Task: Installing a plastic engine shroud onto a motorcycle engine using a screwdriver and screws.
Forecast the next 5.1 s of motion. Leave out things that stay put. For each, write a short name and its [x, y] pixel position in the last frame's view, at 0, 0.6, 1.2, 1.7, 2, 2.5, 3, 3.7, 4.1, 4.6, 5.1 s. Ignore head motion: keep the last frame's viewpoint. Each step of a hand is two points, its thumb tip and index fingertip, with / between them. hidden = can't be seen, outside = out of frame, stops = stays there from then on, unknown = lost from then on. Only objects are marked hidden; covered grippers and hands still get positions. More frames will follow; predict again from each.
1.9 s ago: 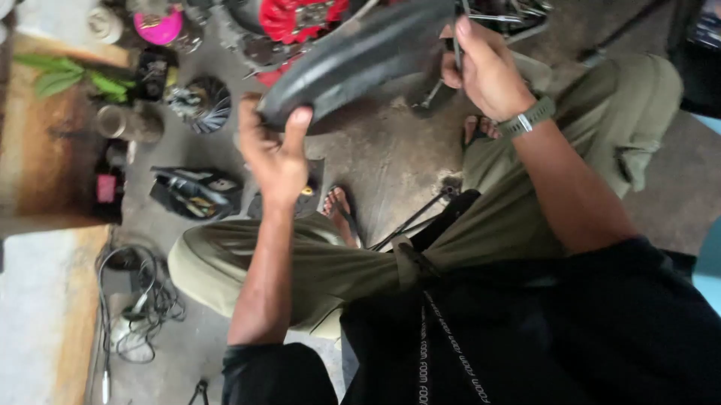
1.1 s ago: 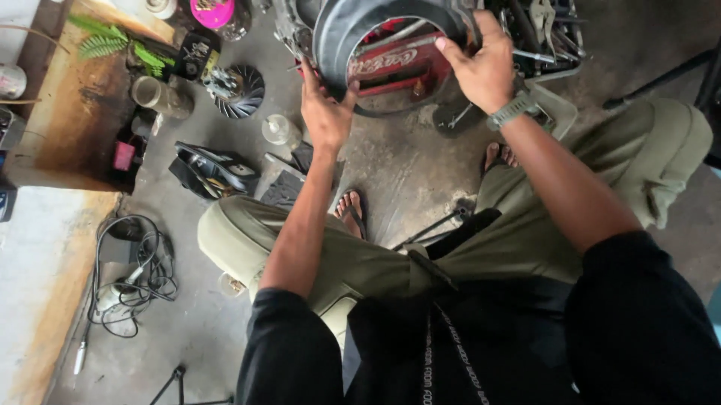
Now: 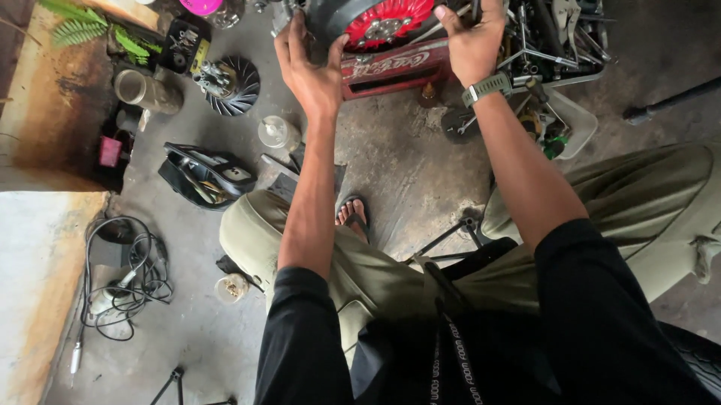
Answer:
black plastic ring-shaped engine shroud: [381, 13] [380, 18] [433, 97] [394, 146] [403, 138] [403, 150] [400, 152] [382, 141] [329, 129] [314, 126] [312, 132]
green and black handled screwdriver: hidden hidden hidden [560, 135] [560, 135] [560, 135] [538, 118] [490, 81] [334, 138] [308, 123] [303, 122]
thin dark metal tool: [475, 11] hidden hidden hidden [448, 141] [457, 147] stops
left hand: [346, 34]/[298, 11] [348, 38]/[301, 16] [393, 128]/[360, 111] [373, 156]/[346, 144] [380, 148]/[352, 138] [379, 158]/[361, 157] [375, 159]/[359, 156] [364, 148]/[338, 127] [321, 143]/[302, 103] [318, 131]/[317, 112] [319, 119]/[323, 92]
right hand: [441, 4]/outside [443, 8]/outside [476, 88]/[494, 76] [463, 159]/[469, 157] [458, 148]/[448, 134] [515, 115]/[543, 107] [567, 127]/[569, 136] [517, 80]/[500, 83] [352, 122]/[340, 111] [332, 108]/[319, 99] [328, 108]/[316, 105]

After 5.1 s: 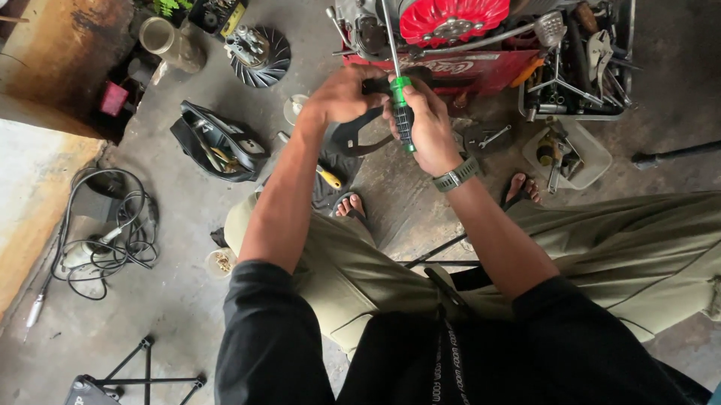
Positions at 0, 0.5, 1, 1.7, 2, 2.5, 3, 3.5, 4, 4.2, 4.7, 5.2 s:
green and black handled screwdriver: [401, 94] [400, 95] [392, 96] [394, 97] [393, 95] [388, 96] [396, 95] [390, 94] stops
left hand: [382, 101]/[389, 75] [381, 108]/[395, 102] [376, 105]/[391, 103] [384, 93]/[393, 76] [383, 92]/[392, 76] [375, 93]/[387, 82] [381, 92]/[392, 80] [391, 93]/[381, 96] [383, 93]/[381, 94] [376, 96]/[376, 95] [379, 93]/[377, 93] [383, 96]/[379, 89]
right hand: [404, 90]/[390, 85] [407, 89]/[382, 83] [401, 92]/[376, 84] [402, 92]/[379, 85] [400, 89]/[380, 84] [394, 73]/[374, 72] [380, 58]/[373, 66] [377, 49]/[371, 66] [382, 47]/[376, 65] [380, 46]/[380, 63] [387, 43]/[377, 58] [384, 36]/[373, 52]

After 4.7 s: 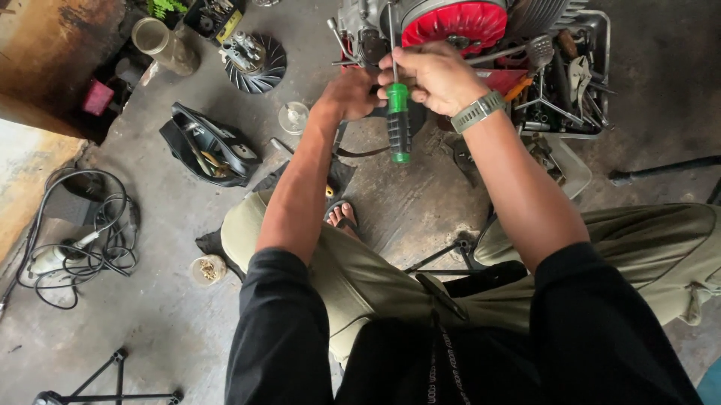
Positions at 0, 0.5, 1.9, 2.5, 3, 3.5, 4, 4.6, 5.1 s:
green and black handled screwdriver: [398, 100] [396, 100] [400, 97] [403, 94] [382, 103] [392, 102] stops
left hand: [380, 101]/[378, 101] [384, 104]/[380, 97] [385, 105]/[390, 98] [386, 104]/[394, 93] [368, 99]/[377, 97] [384, 106]/[390, 91] stops
right hand: [393, 52]/[382, 66] [391, 45]/[378, 60] [393, 17]/[380, 18] [387, 13]/[388, 23] [382, 19]/[371, 37] [385, 10]/[376, 19] [381, 10]/[378, 18] [381, 5]/[392, 27] [386, 0]/[388, 19]

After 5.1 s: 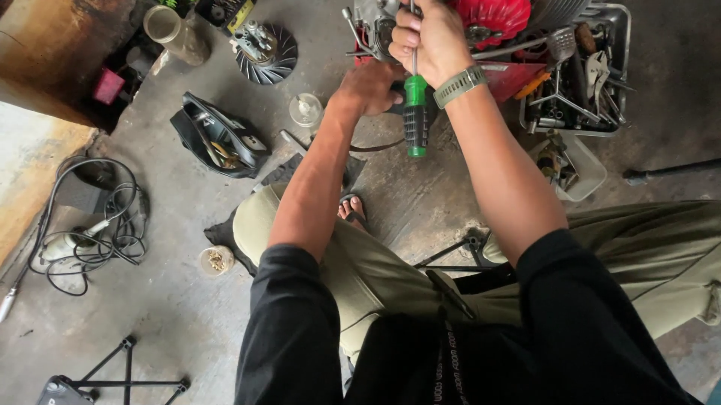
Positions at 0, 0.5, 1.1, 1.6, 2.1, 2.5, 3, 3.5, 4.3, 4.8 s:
black plastic ring-shaped engine shroud: [394, 110] [394, 110] [424, 110] [493, 86] [501, 30] [497, 25] [495, 7] [490, 7] [484, 7] [484, 9]
green and black handled screwdriver: [416, 92] [413, 97] [539, 152] [570, 178] [560, 185] [550, 172] [539, 155] [538, 158] [452, 148] [470, 139]
left hand: [400, 101]/[406, 87] [398, 97]/[399, 91] [414, 89]/[420, 79] [437, 75]/[431, 75] [447, 59]/[418, 38] [449, 50]/[403, 14] [449, 34]/[401, 14] [451, 29]/[403, 14] [442, 26]/[402, 8] [443, 28]/[402, 10]
right hand: outside/[412, 8] outside/[413, 9] [546, 36]/[554, 50] [596, 74]/[600, 82] [584, 48]/[586, 54] [567, 46]/[573, 52] [572, 24]/[575, 28] [551, 50]/[553, 50] [438, 45]/[438, 48] [465, 29]/[468, 31]

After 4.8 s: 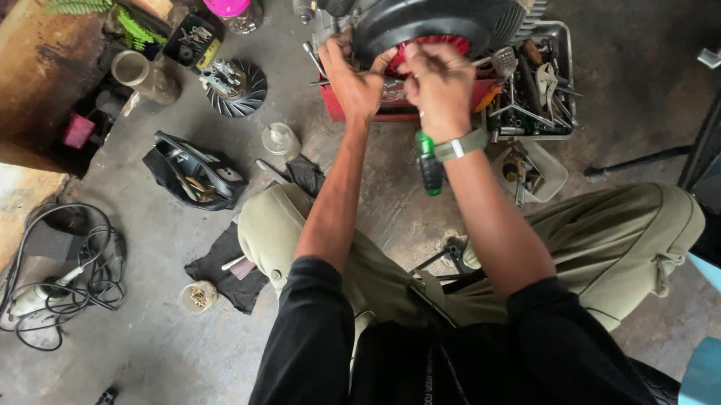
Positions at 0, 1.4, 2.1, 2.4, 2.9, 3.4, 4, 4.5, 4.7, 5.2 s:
green and black handled screwdriver: [427, 149] hidden hidden hidden [489, 112] [518, 75] [557, 27] hidden hidden hidden
right hand: [408, 50]/[411, 51] outside outside outside/[453, 1] outside outside outside outside outside outside

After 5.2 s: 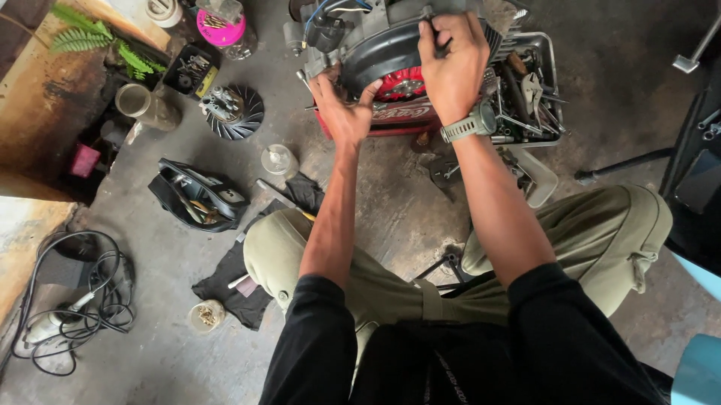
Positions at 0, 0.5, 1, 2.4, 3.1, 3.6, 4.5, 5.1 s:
right hand: [428, 23]/[433, 30] [427, 22]/[434, 27] [423, 26]/[434, 27] [426, 25]/[435, 25] [429, 22]/[434, 26] [429, 19]/[432, 29] [430, 21]/[436, 37] [463, 28]/[463, 27]

